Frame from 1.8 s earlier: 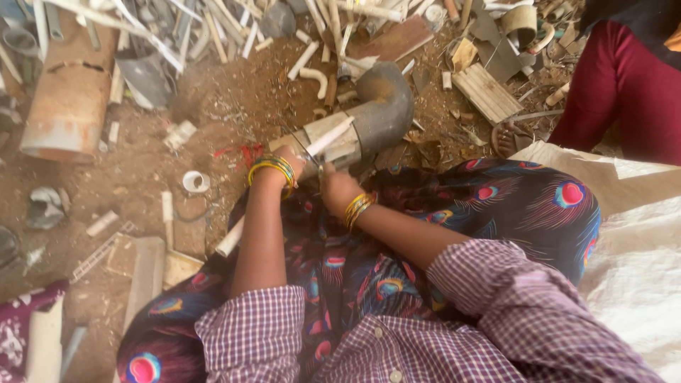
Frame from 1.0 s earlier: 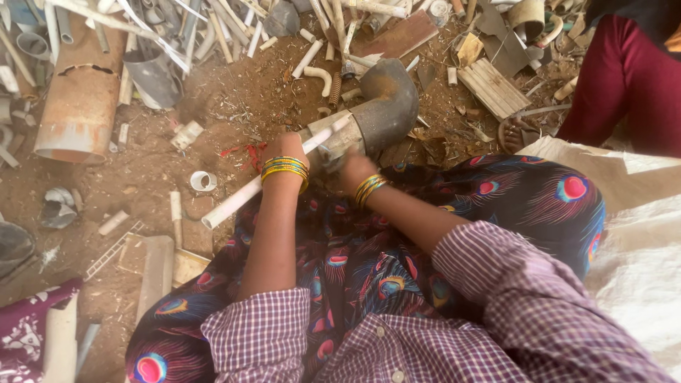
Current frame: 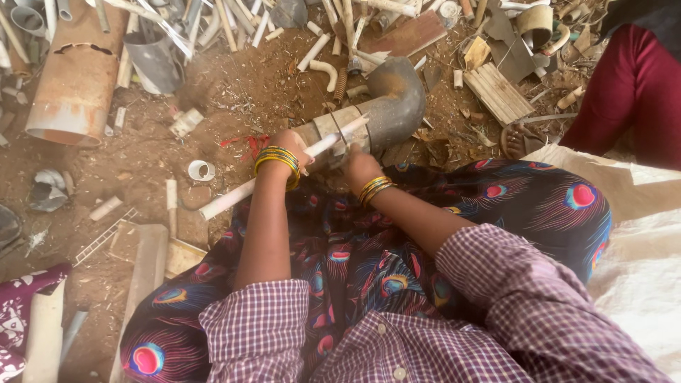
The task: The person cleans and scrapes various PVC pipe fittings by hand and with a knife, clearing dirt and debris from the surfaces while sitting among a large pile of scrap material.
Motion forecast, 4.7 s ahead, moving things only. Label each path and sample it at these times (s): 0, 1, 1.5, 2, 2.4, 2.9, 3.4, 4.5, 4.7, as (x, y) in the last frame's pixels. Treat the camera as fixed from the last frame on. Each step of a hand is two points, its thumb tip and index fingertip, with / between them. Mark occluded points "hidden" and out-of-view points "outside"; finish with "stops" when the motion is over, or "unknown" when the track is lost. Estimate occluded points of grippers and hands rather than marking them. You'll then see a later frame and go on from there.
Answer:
knife with a long dark blade: (339, 130) (344, 131) (326, 150) (341, 142) (353, 134) (322, 143) (350, 130) (351, 135) (326, 152)
left hand: (311, 162)/(304, 158) (306, 162)/(300, 154) (306, 158)/(296, 158) (306, 156)/(298, 152) (315, 155)/(310, 162) (316, 154)/(315, 160) (313, 154)/(312, 161) (324, 162)/(318, 163) (324, 167)/(316, 157)
right hand: (341, 172)/(347, 170) (343, 171)/(346, 169) (346, 170)/(349, 161) (346, 173)/(351, 168) (353, 170)/(358, 168) (347, 172)/(352, 166) (351, 165)/(356, 160) (349, 160)/(354, 161) (347, 167)/(351, 164)

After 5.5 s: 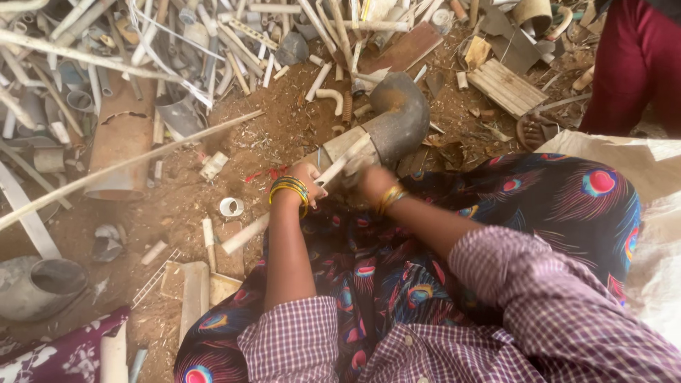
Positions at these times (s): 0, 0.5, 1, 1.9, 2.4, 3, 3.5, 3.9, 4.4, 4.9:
knife with a long dark blade: (347, 162) (335, 170) (343, 162) (332, 180) (357, 148) (337, 171) (340, 167) (347, 160) (351, 154) (330, 178)
left hand: (325, 196)/(320, 184) (327, 193)/(320, 192) (327, 183)/(324, 193) (326, 182)/(324, 191) (330, 182)/(323, 184) (330, 184)/(324, 182) (330, 186)/(324, 182) (329, 183)/(327, 185) stops

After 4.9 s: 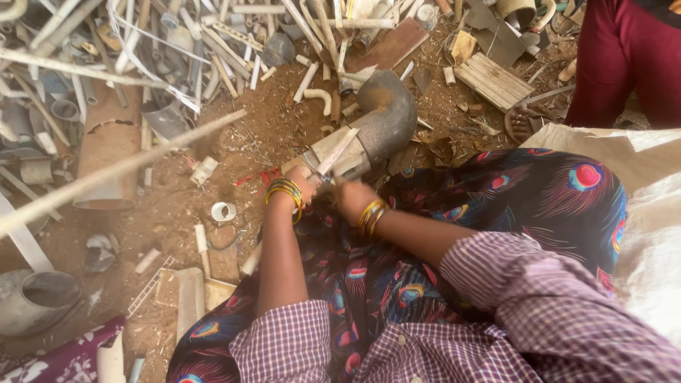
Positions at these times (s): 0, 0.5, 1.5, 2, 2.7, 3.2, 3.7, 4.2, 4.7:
thin white PVC pipe: (302, 197) (303, 200) (301, 200) (299, 201) (245, 150) (270, 158) (274, 166) stops
knife with a long dark blade: (323, 178) (354, 140) (348, 152) (354, 139) (337, 99) (316, 146) (342, 140) (315, 144) (342, 146)
left hand: (321, 180)/(320, 187) (321, 178)/(320, 188) (316, 179)/(315, 189) (312, 173)/(313, 181) (271, 135)/(263, 136) (312, 149)/(307, 145) (311, 155)/(306, 151) (307, 153)/(304, 155) (306, 151)/(303, 154)
right hand: (345, 185)/(349, 181) (354, 184)/(356, 180) (353, 186)/(358, 182) (357, 158)/(363, 161) (340, 146)/(347, 148) (334, 175)/(342, 174) (345, 172)/(350, 169) (339, 179)/(345, 172) (342, 173)/(346, 171)

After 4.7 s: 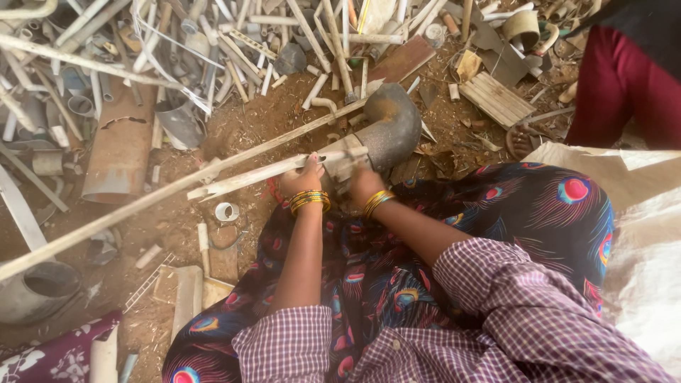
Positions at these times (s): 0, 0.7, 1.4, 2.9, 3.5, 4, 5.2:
thin white PVC pipe: (279, 169) (279, 165) (267, 167) (263, 162) (267, 160) (264, 161) (259, 155)
knife with a long dark blade: (347, 152) (354, 142) (347, 157) (323, 162) (328, 162) (354, 152) (353, 155)
right hand: (346, 179)/(350, 177) (354, 181)/(358, 176) (349, 182)/(352, 178) (340, 193)/(349, 181) (346, 188)/(350, 181) (348, 182)/(349, 178) (347, 183)/(348, 187)

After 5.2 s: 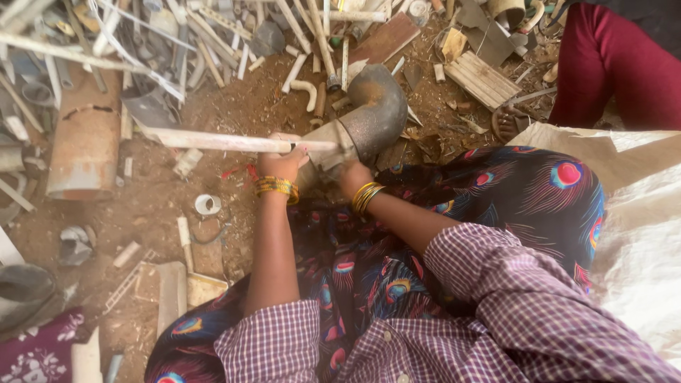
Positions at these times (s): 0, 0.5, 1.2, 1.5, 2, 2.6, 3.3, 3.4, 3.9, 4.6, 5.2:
thin white PVC pipe: (240, 143) (242, 153) (244, 156) (242, 153) (246, 151) (241, 152) (243, 156) (239, 155) (236, 157) (237, 157) (229, 161)
knife with a long dark blade: (340, 140) (305, 143) (325, 152) (320, 145) (318, 143) (310, 146) (331, 143) (340, 132) (302, 134) (307, 133) (309, 135)
left hand: (305, 147)/(299, 141) (299, 149)/(292, 142) (297, 147)/(292, 138) (298, 149)/(292, 140) (296, 135)/(293, 138) (296, 139)/(292, 139) (294, 139)/(289, 140) (294, 139)/(289, 140) (287, 140)/(284, 141) (285, 140)/(283, 142) (278, 143)/(276, 146)
right hand: (335, 169)/(337, 174) (327, 173)/(329, 168) (332, 168)/(336, 168) (326, 166)/(331, 162) (325, 163)/(329, 165) (321, 160)/(325, 161) (325, 170)/(332, 165) (326, 173)/(336, 168) (331, 164)/(335, 166) (334, 167)/(335, 170) (328, 175)/(329, 176)

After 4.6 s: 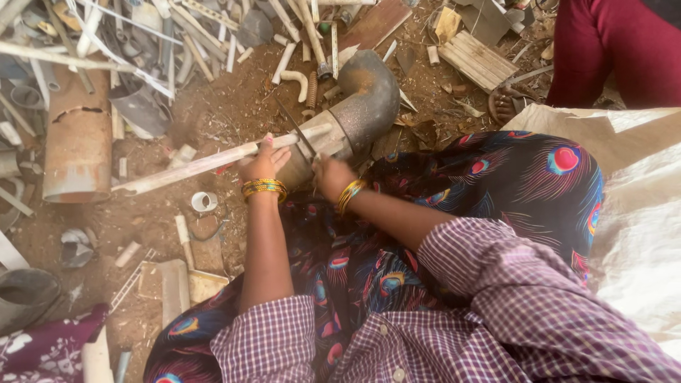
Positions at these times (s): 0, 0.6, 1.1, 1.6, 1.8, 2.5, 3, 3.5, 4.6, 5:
knife with a long dark blade: (295, 128) (297, 130) (314, 124) (297, 149) (316, 143) (325, 142) (320, 144) (295, 139) (299, 145) (300, 143)
left hand: (271, 137)/(270, 139) (265, 141)/(263, 143) (259, 146)/(259, 147) (268, 150)/(264, 143) (273, 156)/(269, 145) (279, 157)/(275, 144) (281, 157)/(279, 145) (281, 150)/(275, 140) (270, 138)/(264, 140) (269, 132)/(269, 136)
right hand: (324, 161)/(326, 164) (319, 169)/(321, 170) (320, 166)/(325, 168) (318, 168)/(320, 168) (319, 166)/(322, 167) (322, 166)/(323, 169) (320, 164)/(322, 168) (321, 171)/(320, 164) (309, 170)/(314, 168) (302, 169)/(307, 167)

